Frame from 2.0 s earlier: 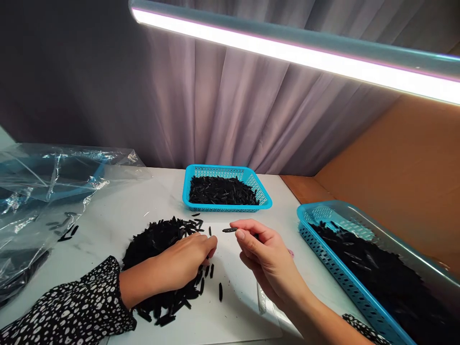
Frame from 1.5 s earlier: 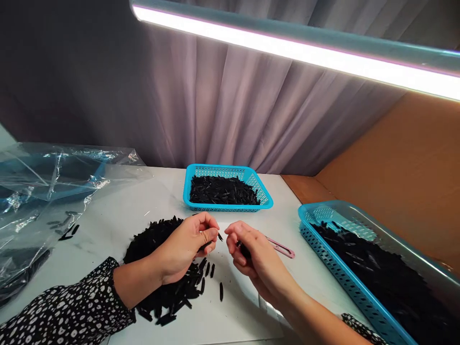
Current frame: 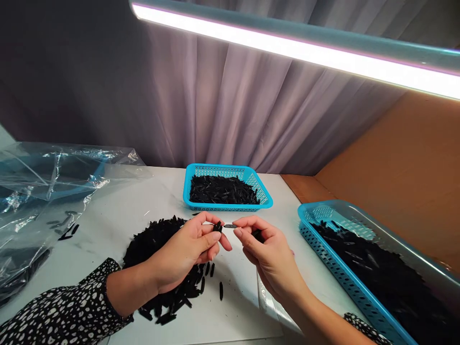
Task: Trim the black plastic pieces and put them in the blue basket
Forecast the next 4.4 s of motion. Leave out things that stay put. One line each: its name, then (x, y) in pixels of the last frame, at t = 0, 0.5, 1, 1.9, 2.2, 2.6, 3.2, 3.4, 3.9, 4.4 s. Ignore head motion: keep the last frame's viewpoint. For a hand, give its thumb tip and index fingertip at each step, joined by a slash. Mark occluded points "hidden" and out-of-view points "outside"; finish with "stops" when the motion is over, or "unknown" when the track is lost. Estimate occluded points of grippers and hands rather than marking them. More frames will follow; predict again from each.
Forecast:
handful of black plastic pieces: (256, 234) (247, 252) (251, 244) (249, 248) (248, 245) (254, 236) (256, 236) (256, 236) (254, 246) (250, 244)
left hand: (223, 230)/(223, 228) (233, 238)/(222, 243) (225, 229)/(225, 229) (224, 223)/(218, 232) (225, 228)/(220, 235) (215, 228)/(223, 220) (217, 212)/(217, 228) (216, 219)/(222, 224) (220, 219)/(221, 227) (225, 225)/(224, 227)
right hand: (233, 226)/(234, 227) (234, 227)/(231, 234) (238, 221)/(246, 237) (243, 220)/(242, 240) (229, 232)/(230, 247) (234, 227)/(229, 226) (234, 228)/(230, 224) (235, 229)/(230, 224) (240, 225)/(238, 228) (226, 234)/(220, 239)

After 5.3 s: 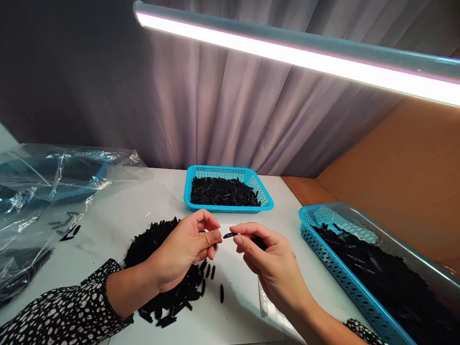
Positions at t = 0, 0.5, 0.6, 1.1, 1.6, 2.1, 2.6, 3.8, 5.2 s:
handful of black plastic pieces: (257, 242) (240, 266) (241, 263) (247, 250) (258, 243) (258, 243) (255, 243) (258, 247) (255, 250)
left hand: (231, 228)/(216, 232) (231, 233)/(208, 232) (231, 238)/(210, 235) (213, 239)/(216, 226) (228, 221)/(212, 228) (223, 222)/(220, 223) (229, 230)/(220, 235) (229, 240)/(218, 242) (197, 268)/(201, 276)
right hand: (234, 234)/(229, 231) (226, 234)/(225, 252) (216, 247)/(218, 255) (237, 230)/(232, 248) (233, 235)/(230, 236) (233, 236)/(234, 236) (232, 233)/(226, 232) (246, 224)/(247, 234) (246, 218)/(256, 243)

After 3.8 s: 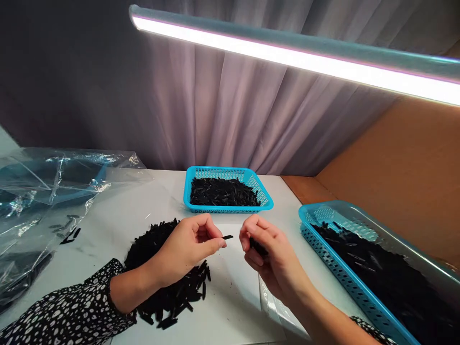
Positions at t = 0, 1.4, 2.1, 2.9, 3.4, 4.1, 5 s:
left hand: (229, 240)/(219, 242) (198, 269)/(202, 277) (233, 243)/(215, 245) (226, 224)/(219, 226) (226, 223)/(217, 232) (229, 228)/(221, 237) (231, 254)/(225, 253)
right hand: (246, 224)/(247, 234) (246, 218)/(256, 243) (232, 235)/(226, 236) (238, 226)/(235, 236) (245, 222)/(252, 242) (230, 238)/(225, 242) (228, 244)/(232, 260)

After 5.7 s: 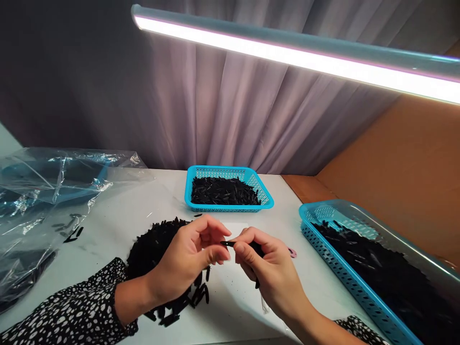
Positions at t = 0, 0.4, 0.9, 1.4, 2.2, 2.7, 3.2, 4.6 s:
white-handled craft knife: (264, 305) (264, 305) (264, 305) (256, 293) (264, 270) (269, 277) (271, 277) (277, 277)
single black plastic piece: (226, 243) (222, 247) (222, 246) (222, 243) (219, 239) (220, 241) (219, 241) (219, 237)
left hand: (232, 246)/(227, 238) (230, 241)/(223, 245) (227, 242)/(228, 240) (225, 242)/(225, 235) (224, 236)/(217, 236) (225, 238)/(219, 237) (226, 240)/(218, 238) (222, 233)/(216, 234)
right hand: (234, 239)/(237, 258) (244, 190)/(242, 207) (255, 229)/(250, 239) (259, 257)/(259, 273) (236, 250)/(234, 260) (232, 253)/(231, 265) (232, 252)/(231, 264) (241, 239)/(251, 263)

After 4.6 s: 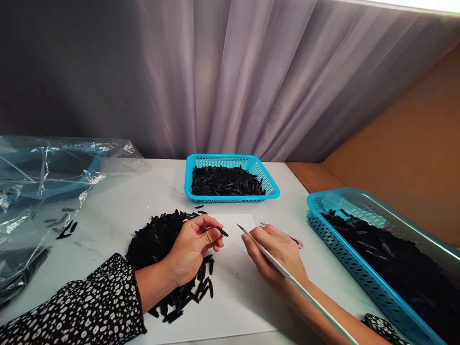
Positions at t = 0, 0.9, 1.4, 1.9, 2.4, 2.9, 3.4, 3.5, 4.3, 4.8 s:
white-handled craft knife: (296, 284) (276, 271) stops
single black plastic piece: (223, 232) (208, 182) hidden hidden hidden hidden hidden hidden hidden hidden
handful of black plastic pieces: hidden hidden (195, 278) (211, 240) (219, 234) (206, 234) (204, 217) (203, 217) (207, 227) (209, 216)
left hand: (226, 229)/(219, 228) (206, 185)/(212, 186) (210, 310)/(206, 288) (223, 242)/(204, 250) (236, 209)/(235, 224) (222, 204)/(220, 220) (236, 217)/(229, 218) (235, 218)/(228, 219) (225, 216)/(226, 209) (229, 212)/(223, 215)
right hand: (247, 233)/(257, 258) (276, 236)/(261, 231) (270, 248)/(255, 246) (260, 260)/(251, 262) (229, 224)/(220, 220) (233, 216)/(232, 218) (243, 208)/(240, 225) (239, 216)/(233, 213) (246, 211)/(245, 218) (251, 207)/(253, 218)

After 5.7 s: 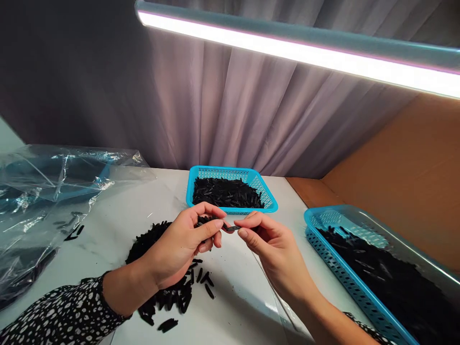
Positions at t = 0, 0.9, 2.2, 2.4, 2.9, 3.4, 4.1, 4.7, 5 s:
handful of black plastic pieces: (203, 223) (202, 223) (198, 220) (197, 221) (200, 225) (199, 224) (196, 221) (199, 226) (204, 238)
left hand: (226, 218)/(223, 217) (229, 221)/(227, 222) (223, 211)/(222, 216) (226, 214)/(219, 218) (230, 223)/(226, 225) (231, 222)/(225, 219) (224, 211)/(211, 222) (232, 224)/(215, 234) (220, 220)/(223, 221)
right hand: (238, 227)/(238, 231) (253, 219)/(253, 226) (239, 227)/(234, 226) (242, 224)/(241, 225) (227, 235)/(228, 237) (236, 233)/(231, 231) (238, 227)/(236, 232) (229, 236)/(225, 231) (237, 229)/(230, 230)

